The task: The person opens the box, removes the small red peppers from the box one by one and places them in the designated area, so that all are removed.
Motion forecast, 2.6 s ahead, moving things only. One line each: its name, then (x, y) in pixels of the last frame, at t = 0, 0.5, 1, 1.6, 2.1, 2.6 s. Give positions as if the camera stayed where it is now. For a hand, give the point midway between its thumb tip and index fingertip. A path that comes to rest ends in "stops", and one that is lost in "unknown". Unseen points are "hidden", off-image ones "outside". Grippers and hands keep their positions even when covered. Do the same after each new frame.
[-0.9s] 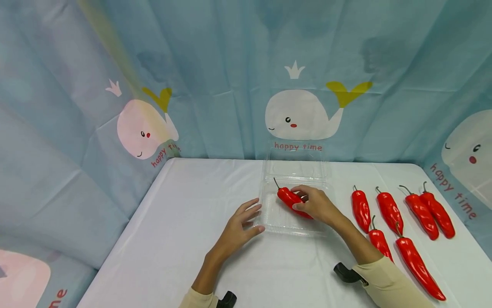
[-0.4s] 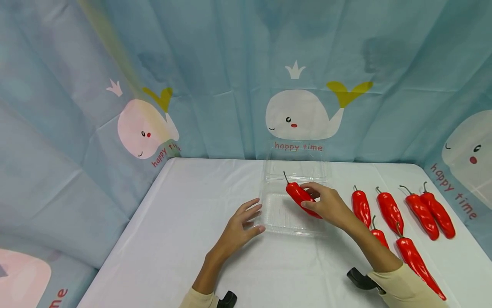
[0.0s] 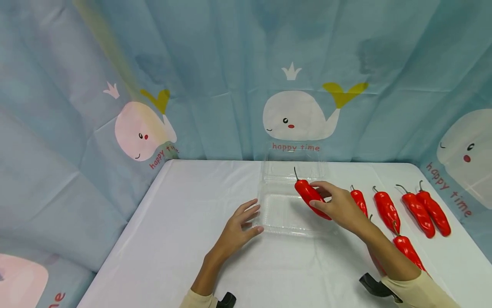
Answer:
red pepper: (311, 198) (331, 200) (357, 206) (387, 219) (409, 231) (427, 242)
right hand: (308, 195) (328, 196) (356, 200) (388, 213) (413, 224) (432, 239)

